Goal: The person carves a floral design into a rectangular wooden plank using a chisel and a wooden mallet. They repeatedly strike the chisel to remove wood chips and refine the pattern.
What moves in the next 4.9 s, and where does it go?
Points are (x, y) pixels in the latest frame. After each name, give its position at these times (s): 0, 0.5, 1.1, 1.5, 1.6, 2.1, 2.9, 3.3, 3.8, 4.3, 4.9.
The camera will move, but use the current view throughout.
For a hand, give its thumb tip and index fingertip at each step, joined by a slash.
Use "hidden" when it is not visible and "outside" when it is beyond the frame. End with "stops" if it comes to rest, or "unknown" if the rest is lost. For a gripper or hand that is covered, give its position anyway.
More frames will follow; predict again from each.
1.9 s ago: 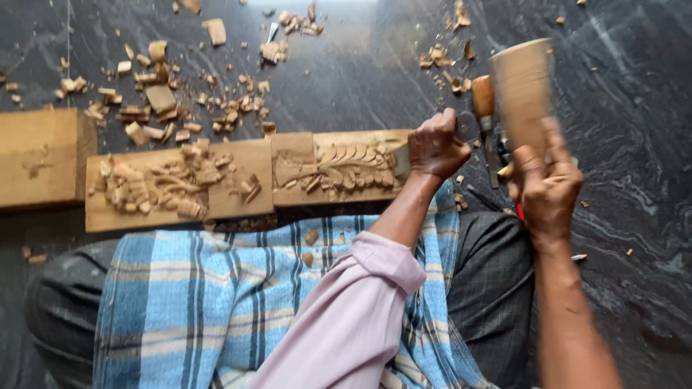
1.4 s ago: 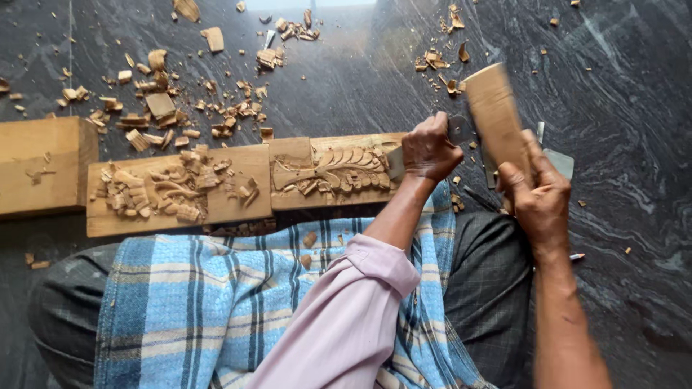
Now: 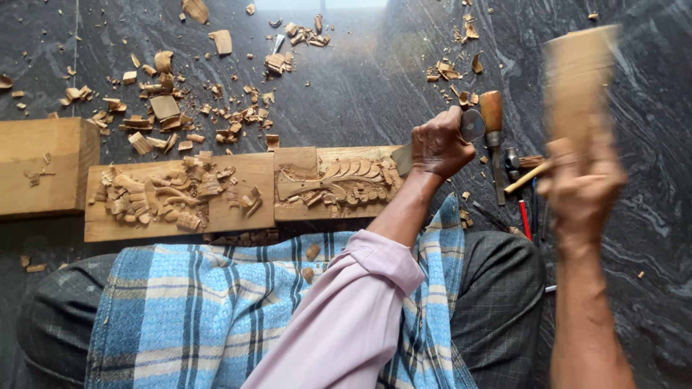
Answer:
wooden block mallet: (576, 99) (634, 81) (536, 75) (562, 62) (517, 81) (552, 64) (664, 207) (535, 160) (581, 161) (659, 146) (682, 132)
wide flat metal chisel: (409, 157) (406, 157) (402, 157) (401, 154) (402, 156) (400, 155) (429, 174) (427, 175) (422, 176) stops
left hand: (463, 130)/(456, 124) (458, 127)/(454, 121) (452, 126)/(448, 123) (451, 124)/(447, 119) (452, 123)/(447, 118) (447, 124)/(443, 119) (490, 165)/(484, 155) (492, 165)/(486, 158) (486, 158)/(481, 153) (484, 162)/(479, 156) (478, 162)/(475, 155)
right hand: (559, 138)/(585, 109) (589, 106)/(598, 94) (537, 120)/(556, 87) (541, 111)/(564, 78) (535, 119)/(557, 83) (543, 105)/(565, 70) (642, 207)/(646, 213) (600, 193)/(610, 178) (575, 199)/(594, 175) (619, 198)/(636, 179) (606, 179)/(617, 159)

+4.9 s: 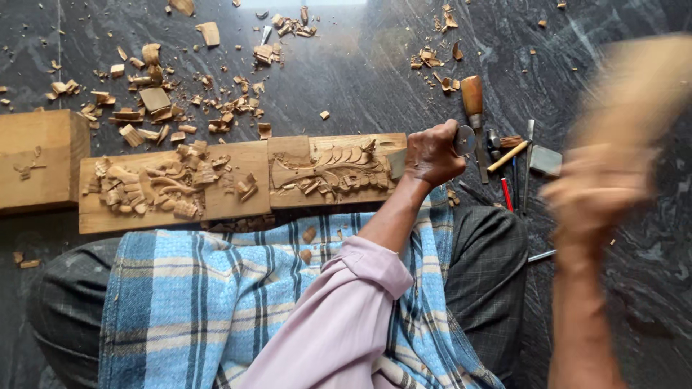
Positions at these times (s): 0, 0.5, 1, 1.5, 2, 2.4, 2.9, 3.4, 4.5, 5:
wooden block mallet: (633, 108) (502, 137) (573, 161) (588, 156) (616, 148) (623, 162) (671, 201) (514, 175) (559, 180) (562, 177)
wide flat metal chisel: (402, 161) (400, 162) (426, 159) (414, 174) (412, 172) (410, 174) (412, 173) (413, 174) (428, 173) (417, 161)
left hand: (457, 147)/(454, 140) (458, 144)/(452, 143) (489, 146)/(483, 139) (475, 162)/(470, 153) (472, 167)/(466, 156) (470, 166)/(465, 156) (473, 164)/(467, 154) (472, 163)/(467, 151) (493, 177)/(491, 165) (481, 157)/(474, 146)
right hand: (570, 153)/(580, 135) (509, 169)/(523, 141) (547, 186)/(580, 164) (554, 181)/(595, 161) (571, 191)/(592, 170) (576, 202)/(608, 173) (596, 194)/(635, 168) (547, 196)/(566, 174) (542, 207)/(549, 186) (520, 207)/(542, 191)

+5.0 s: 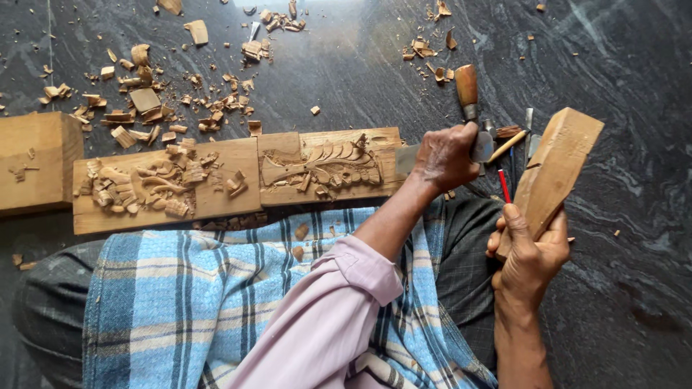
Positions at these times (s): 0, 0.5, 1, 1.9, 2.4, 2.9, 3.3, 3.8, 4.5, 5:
wooden block mallet: (554, 173) (649, 193) (660, 174) (600, 97) (513, 115) (596, 85) (609, 71) (488, 125) (488, 130) (552, 122)
wide flat metal chisel: (411, 159) (410, 156) (407, 156) (406, 156) (402, 157) (402, 156) (403, 155) (400, 158) (395, 156) (426, 148)
left hand: (476, 153)/(468, 142) (471, 146)/(466, 139) (468, 143)/(463, 137) (466, 134)/(458, 130) (462, 133)/(453, 129) (458, 132)/(450, 126) (455, 136)/(449, 127) (452, 135)/(448, 127) (446, 129)/(440, 124) (498, 140)/(494, 129)
right hand: (511, 204)/(534, 187) (611, 198)/(640, 185) (575, 168)/(597, 148) (570, 148)/(580, 132) (527, 159)/(546, 130) (566, 134)/(578, 120) (559, 122)/(572, 105) (513, 149)/(540, 115) (497, 170)/(525, 131) (524, 159)/(545, 143)

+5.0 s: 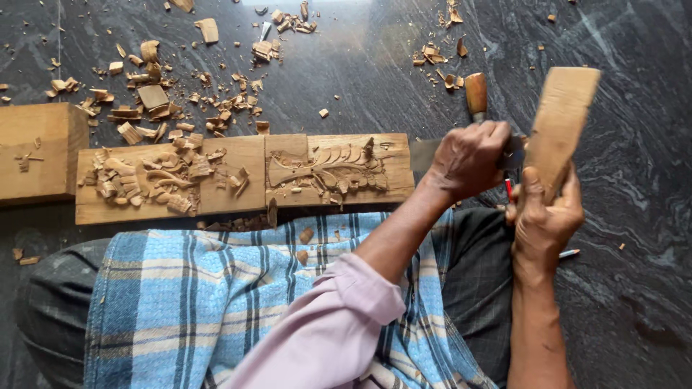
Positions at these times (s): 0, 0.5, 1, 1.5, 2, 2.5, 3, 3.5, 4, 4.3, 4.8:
wooden block mallet: (557, 132) (595, 127) (520, 102) (619, 104) (531, 98) (488, 119) (547, 96) (562, 112) (546, 88) (491, 88) (496, 92)
wide flat metal chisel: (428, 155) (401, 147) (403, 147) (401, 146) (399, 145) (396, 151) (395, 151) (408, 143) (394, 146) stops
left hand: (501, 149)/(497, 138) (460, 128)/(456, 122) (464, 128)/(459, 120) (461, 133)/(455, 125) (456, 132)/(453, 124) (455, 129)/(448, 122) (448, 124)/(444, 119) (469, 116)/(465, 109) (448, 121)/(444, 113) (447, 118)/(442, 112) (441, 114)/(436, 108)
right hand: (527, 169)/(548, 153) (552, 167)/(562, 162) (525, 148)/(548, 120) (550, 146)/(583, 115) (521, 143)/(540, 122) (522, 147)/(530, 119) (513, 137)/(530, 108) (526, 137)/(565, 116) (519, 134)/(548, 105) (521, 111)/(533, 86) (497, 131)/(522, 97)

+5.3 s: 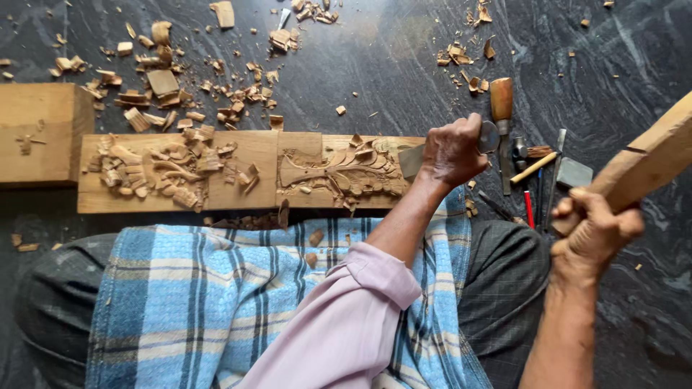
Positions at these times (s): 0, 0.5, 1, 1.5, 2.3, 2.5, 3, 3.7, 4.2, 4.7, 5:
wooden block mallet: (638, 162) (527, 112) (550, 100) (669, 179) (519, 146) (618, 141) (671, 178) (590, 227) (623, 258) (625, 317) (602, 336)
wide flat metal chisel: (415, 159) (407, 159) (409, 159) (418, 165) (414, 171) (433, 170) (435, 186) (449, 206) (424, 279) outside (331, 309)
left hand: (475, 144)/(472, 134) (468, 126)/(461, 121) (462, 127)/(459, 123) (474, 144)/(471, 136) (469, 145)/(464, 139) (495, 161)/(493, 148) (488, 186)/(486, 171) (498, 202)/(498, 187) (337, 109)/(333, 128) (377, 144)/(382, 152) (352, 214)/(351, 216)
right hand: (579, 186)/(595, 179) (524, 161)/(560, 106) (530, 155)/(572, 107) (606, 184)/(663, 167) (515, 185)/(555, 142) (543, 179)/(601, 152) (582, 202)/(637, 188) (533, 250)/(577, 222) (549, 258)/(577, 235) (560, 305)/(572, 306) (544, 326)/(592, 340)

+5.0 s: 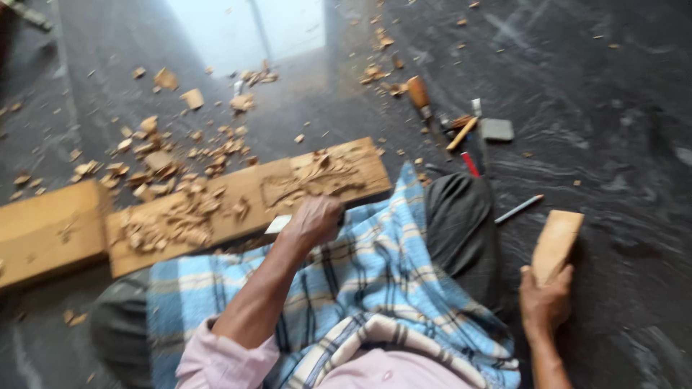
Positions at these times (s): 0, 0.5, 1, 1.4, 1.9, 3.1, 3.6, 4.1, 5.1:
wooden block mallet: (555, 249) (567, 229) (567, 229) (567, 229) (567, 229) (573, 256) (570, 271) (582, 236) (433, 133)
wide flat metal chisel: (287, 224) (297, 225) (323, 220) stops
chisel with orange wooden handle: (425, 110) (425, 110) (425, 110) (434, 116) (424, 107) (366, 134) (384, 140) (393, 147) (394, 148)
left hand: (333, 217)/(332, 219) (322, 230)/(323, 232) (314, 194)/(303, 191) (313, 167)/(298, 173) (324, 163)/(313, 168) (386, 134)/(380, 129) (410, 139)/(402, 139) (411, 143)/(405, 137) (416, 155)/(411, 144)
right hand: (525, 265)/(567, 263) (467, 147)/(474, 138) (451, 133)/(456, 128) (442, 131)/(450, 118) (432, 119)/(438, 122) (542, 284)/(584, 279) (541, 289)/(547, 294) (548, 260)/(574, 256) (466, 158)/(468, 117)

